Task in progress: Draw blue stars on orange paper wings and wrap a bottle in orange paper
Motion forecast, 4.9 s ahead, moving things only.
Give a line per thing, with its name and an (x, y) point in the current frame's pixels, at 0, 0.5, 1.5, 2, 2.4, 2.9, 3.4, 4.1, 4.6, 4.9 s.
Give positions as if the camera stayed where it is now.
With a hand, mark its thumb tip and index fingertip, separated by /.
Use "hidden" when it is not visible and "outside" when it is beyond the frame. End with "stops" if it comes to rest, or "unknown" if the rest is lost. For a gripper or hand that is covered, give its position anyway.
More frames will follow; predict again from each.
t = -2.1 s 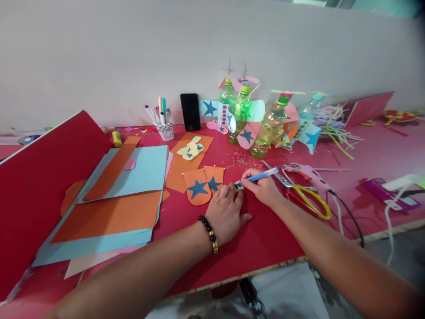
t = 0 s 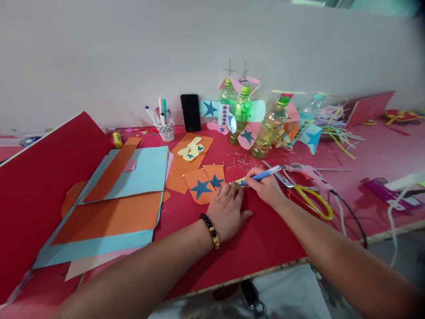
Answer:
blue marker pen: (261, 175) (261, 175) (261, 175) (261, 174) (261, 175) (263, 173) (261, 174) (269, 173) (269, 173) (264, 175)
right hand: (246, 179)/(249, 182) (246, 178)/(248, 181) (246, 179)/(248, 182) (245, 177)/(247, 179) (245, 179)/(247, 181) (247, 177)/(249, 180) (245, 177)/(246, 180) (252, 171)/(253, 175) (252, 171)/(252, 174) (247, 178)/(249, 181)

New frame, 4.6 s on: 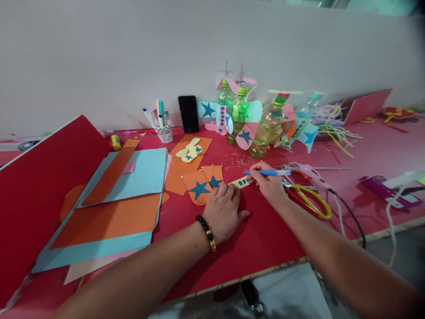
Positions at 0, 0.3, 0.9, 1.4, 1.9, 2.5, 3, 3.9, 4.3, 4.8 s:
right hand: (250, 171)/(251, 174) (245, 178)/(247, 181) (244, 178)/(247, 182) (244, 179)/(247, 182) (244, 178)/(246, 181) (243, 178)/(245, 181) (245, 178)/(247, 181) stops

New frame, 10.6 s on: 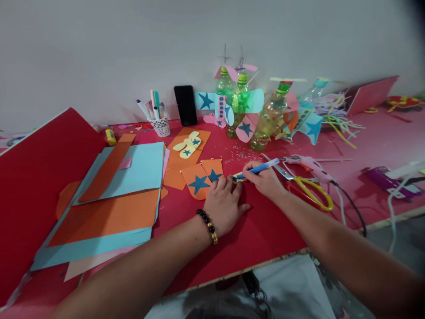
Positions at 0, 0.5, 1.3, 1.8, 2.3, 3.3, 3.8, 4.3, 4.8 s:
blue marker pen: (259, 168) (264, 166) (261, 167) (263, 166) (261, 167) (269, 165) (266, 167) (266, 168) (262, 169)
right hand: (243, 172)/(245, 175) (248, 169)/(249, 172) (246, 171)/(247, 174) (248, 171)/(249, 174) (246, 169)/(247, 173) (255, 160)/(252, 160) (251, 163)/(247, 164) (251, 167)/(254, 172) (249, 168)/(251, 173)

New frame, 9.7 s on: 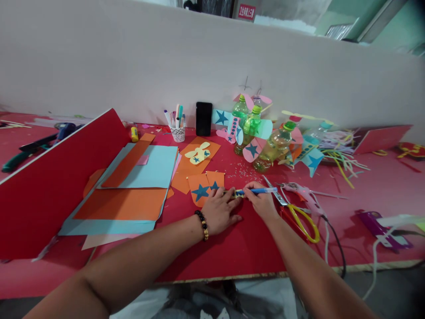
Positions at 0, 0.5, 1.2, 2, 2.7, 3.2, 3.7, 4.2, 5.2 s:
left hand: (243, 219)/(241, 198) (242, 219)/(242, 198) (243, 219)/(242, 198) (242, 219)/(242, 198) (247, 242)/(242, 212) stops

